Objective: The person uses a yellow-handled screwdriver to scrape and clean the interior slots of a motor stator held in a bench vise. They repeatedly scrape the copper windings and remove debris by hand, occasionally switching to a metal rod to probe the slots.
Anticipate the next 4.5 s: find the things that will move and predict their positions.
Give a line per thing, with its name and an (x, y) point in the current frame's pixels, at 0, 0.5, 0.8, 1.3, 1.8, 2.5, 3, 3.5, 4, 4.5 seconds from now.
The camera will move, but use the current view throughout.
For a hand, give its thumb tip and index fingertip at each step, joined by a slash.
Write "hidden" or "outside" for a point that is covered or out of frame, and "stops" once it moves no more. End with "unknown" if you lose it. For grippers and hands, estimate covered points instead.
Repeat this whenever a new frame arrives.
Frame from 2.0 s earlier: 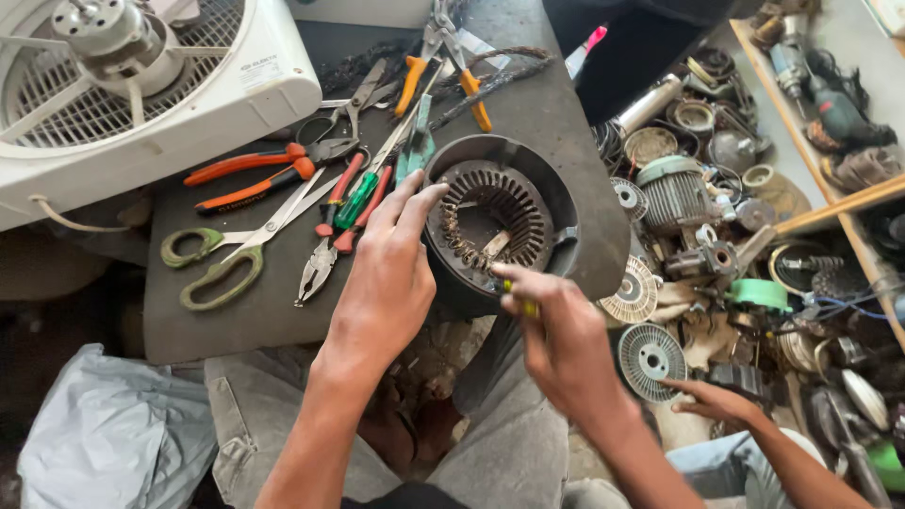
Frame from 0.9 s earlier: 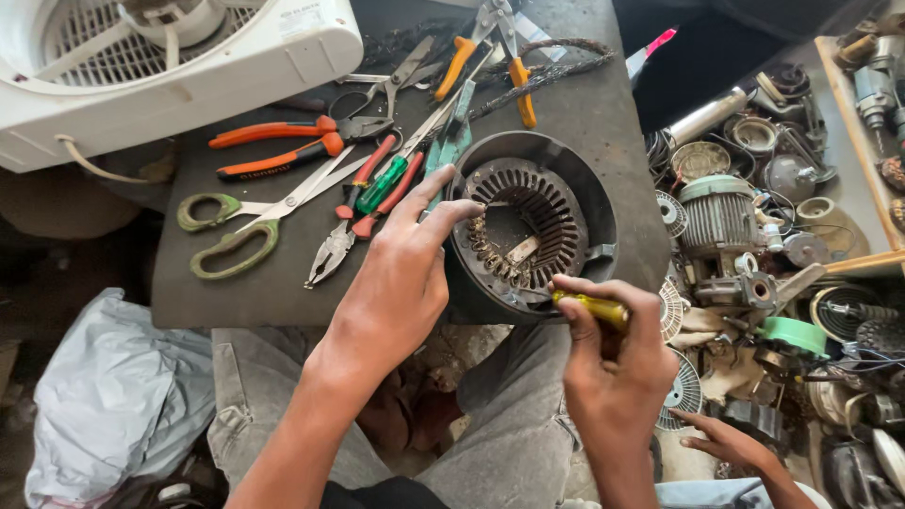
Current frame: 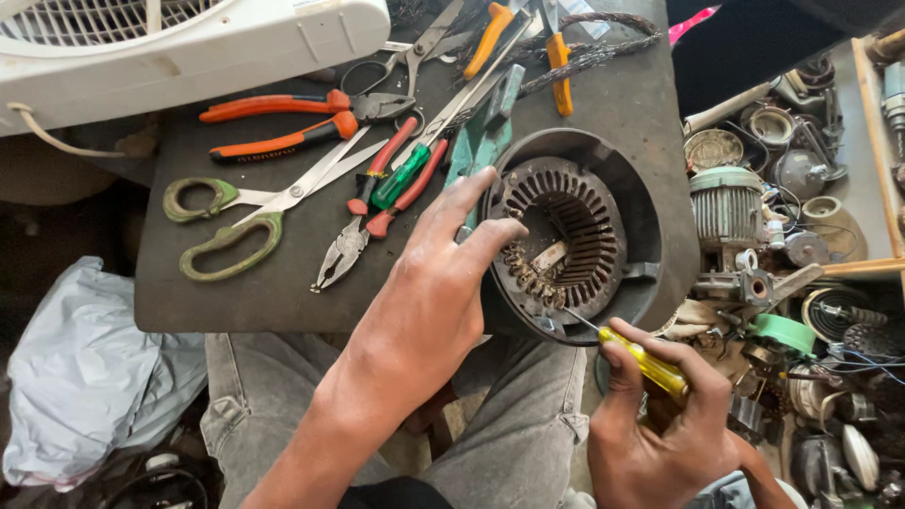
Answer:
yellow-handled screwdriver: (632, 353) (624, 348) (598, 336) (594, 349) (660, 385) (564, 310) (660, 362) (604, 333) (628, 307) (576, 317)
left hand: (465, 275)/(514, 222) (465, 272)/(511, 222) (458, 277)/(512, 224) (460, 272)/(506, 216) (464, 275)/(506, 226) (460, 274)/(508, 222) (465, 272)/(513, 225) (482, 263)/(517, 226) (480, 270)/(518, 234) (488, 269)/(520, 242)
right hand: (615, 346)/(657, 341) (605, 324)/(644, 329) (585, 309)/(619, 306) (586, 363)/(613, 357) (670, 413)/(686, 366) (562, 318)/(578, 305) (641, 339)/(676, 316) (586, 332)/(618, 311) (611, 310)/(645, 279) (573, 329)/(596, 316)

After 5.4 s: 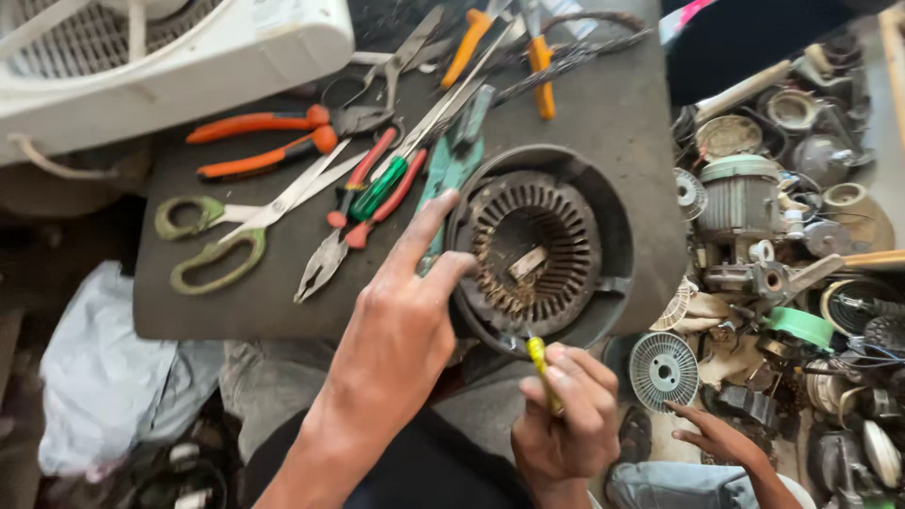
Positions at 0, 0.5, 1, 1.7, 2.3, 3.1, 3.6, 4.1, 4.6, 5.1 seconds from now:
yellow-handled screwdriver: (540, 363) (669, 415) (694, 451) (696, 438) (660, 452) (616, 338) (644, 325) (649, 319) (652, 339) (635, 346)
left hand: (433, 301)/(469, 257) (553, 291)/(563, 287) (528, 272)/(536, 271) (748, 127)/(784, 111) (592, 217)/(617, 170) (511, 277)/(524, 250) (510, 274)/(523, 255) (511, 270)/(526, 252) (517, 271)/(530, 257) (505, 250)/(539, 232)
right hand: (530, 368)/(554, 371) (683, 442)/(721, 433) (705, 466)/(732, 460) (725, 454)/(739, 447) (717, 454)/(657, 423) (608, 329)/(652, 316) (636, 317)/(676, 306) (656, 312)/(688, 301) (644, 335)/(690, 322) (617, 338)/(667, 331)

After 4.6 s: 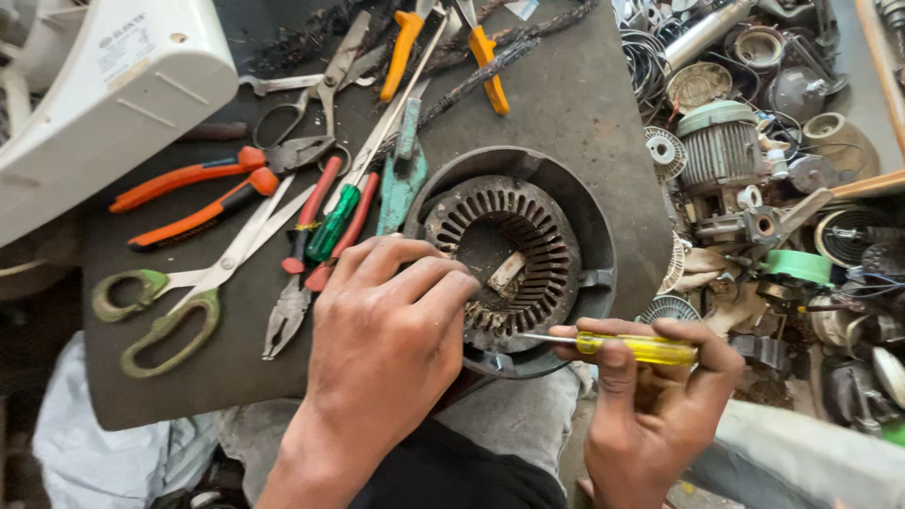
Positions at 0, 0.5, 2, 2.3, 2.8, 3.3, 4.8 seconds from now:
yellow-handled screwdriver: (619, 345) (602, 355) (605, 376) (580, 374) (588, 368) (560, 353) (597, 383)
left hand: (456, 301)/(468, 283) (432, 288)/(464, 264) (425, 313)/(450, 313) (428, 311)/(447, 315) (422, 308)/(435, 310) (420, 311)/(425, 310) (422, 317)/(448, 320)
right hand: (609, 342)/(657, 321) (583, 347)/(633, 335) (585, 373)/(632, 353) (559, 363)/(603, 354) (561, 360)/(619, 348) (520, 332)/(565, 333) (572, 370)/(634, 375)

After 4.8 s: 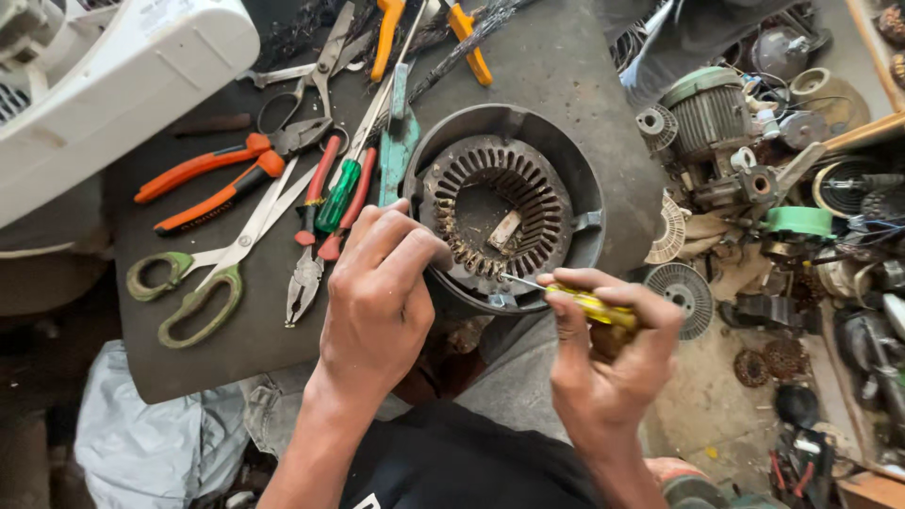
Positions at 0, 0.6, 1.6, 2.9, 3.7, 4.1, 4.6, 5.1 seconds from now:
yellow-handled screwdriver: (580, 303) (527, 308) (551, 297) (602, 294) (674, 261) hidden hidden hidden
long green-handled screwdriver: (358, 151) (358, 151) (358, 151) (358, 151) (325, 171) (652, 266) (647, 400) (633, 388)
left hand: (415, 254)/(437, 253) (414, 253)/(440, 254) (413, 243)/(436, 244) (431, 274)/(456, 249) (312, 221)/(296, 231) (565, 424)/(563, 393) (665, 450)/(678, 406) (622, 392)/(632, 381)
right hand: (557, 296)/(611, 288) (503, 307)/(545, 313) (526, 303)/(550, 275) (587, 303)/(606, 277) (646, 265)/(650, 241) (583, 380)/(552, 367) (733, 361)/(759, 340) (747, 399)/(787, 387)

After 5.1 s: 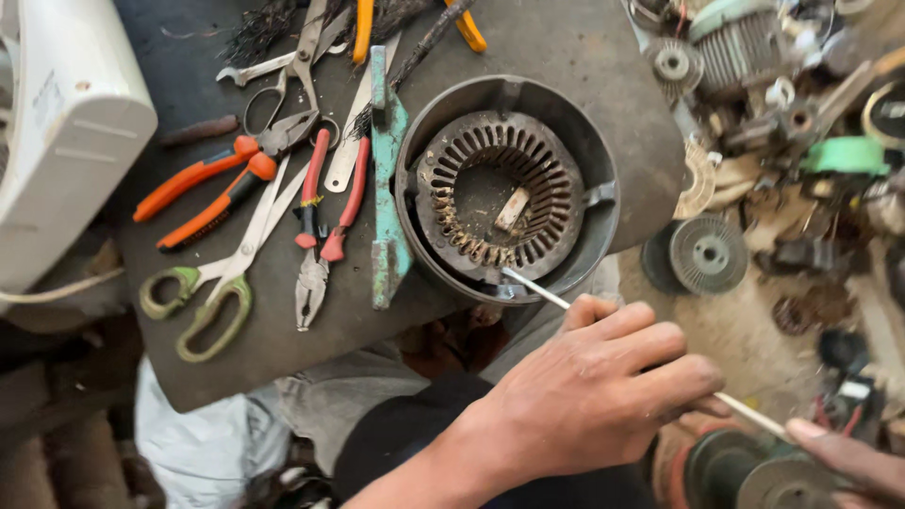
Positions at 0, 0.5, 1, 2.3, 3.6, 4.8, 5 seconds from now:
long green-handled screwdriver: (693, 382) (666, 422) (688, 424) (691, 432) (701, 435) (674, 353) (704, 318)
left hand: (684, 406)/(696, 395) (725, 489)/(727, 454) (689, 474)/(728, 456) (670, 499)/(704, 485) (678, 472)/(714, 451) (498, 254)/(514, 243) (478, 259)/(520, 225)
right hand: (830, 386)/(882, 370) (779, 444)/(833, 434) (770, 446)/(824, 431) (736, 443)/(787, 425) (714, 445)/(760, 414) (693, 420)/(709, 372) (715, 403)/(723, 345)

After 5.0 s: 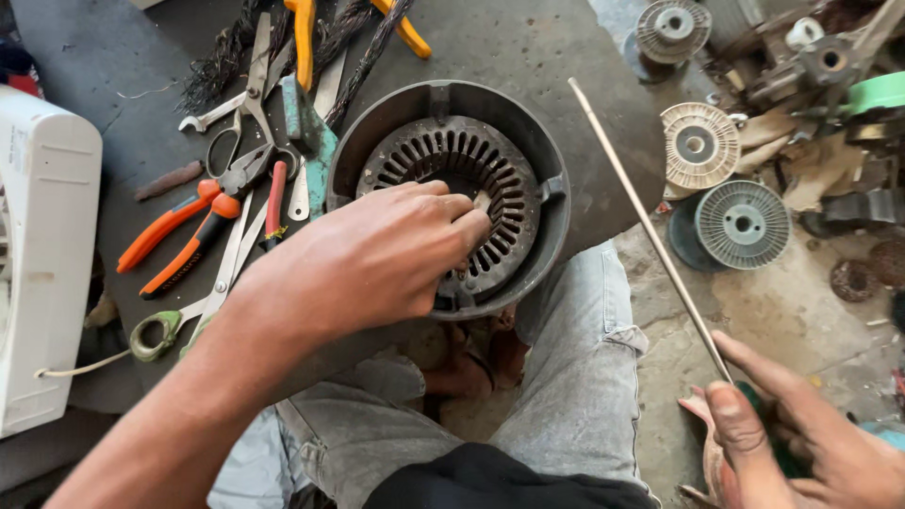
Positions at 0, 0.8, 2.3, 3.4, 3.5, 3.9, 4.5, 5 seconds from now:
yellow-handled screwdriver: hidden hidden hidden hidden hidden (549, 109) (520, 254) (493, 248)
long green-handled screwdriver: (689, 304) (709, 190) (679, 227) (533, 127) (534, 118) (391, 46) stops
left hand: (427, 268)/(465, 228) (437, 265)/(468, 241) (488, 254)/(479, 234) (396, 228)/(382, 204) (388, 221)/(377, 203) (371, 205)/(357, 192) (346, 212)/(328, 200) (340, 213)/(327, 203)
right hand: (713, 396)/(721, 330) (722, 300)/(736, 251) (686, 305)/(700, 258) (549, 217)/(514, 150) (549, 202)/(517, 155) (568, 130)/(571, 94) (531, 255)/(537, 228) (493, 248)/(504, 222)

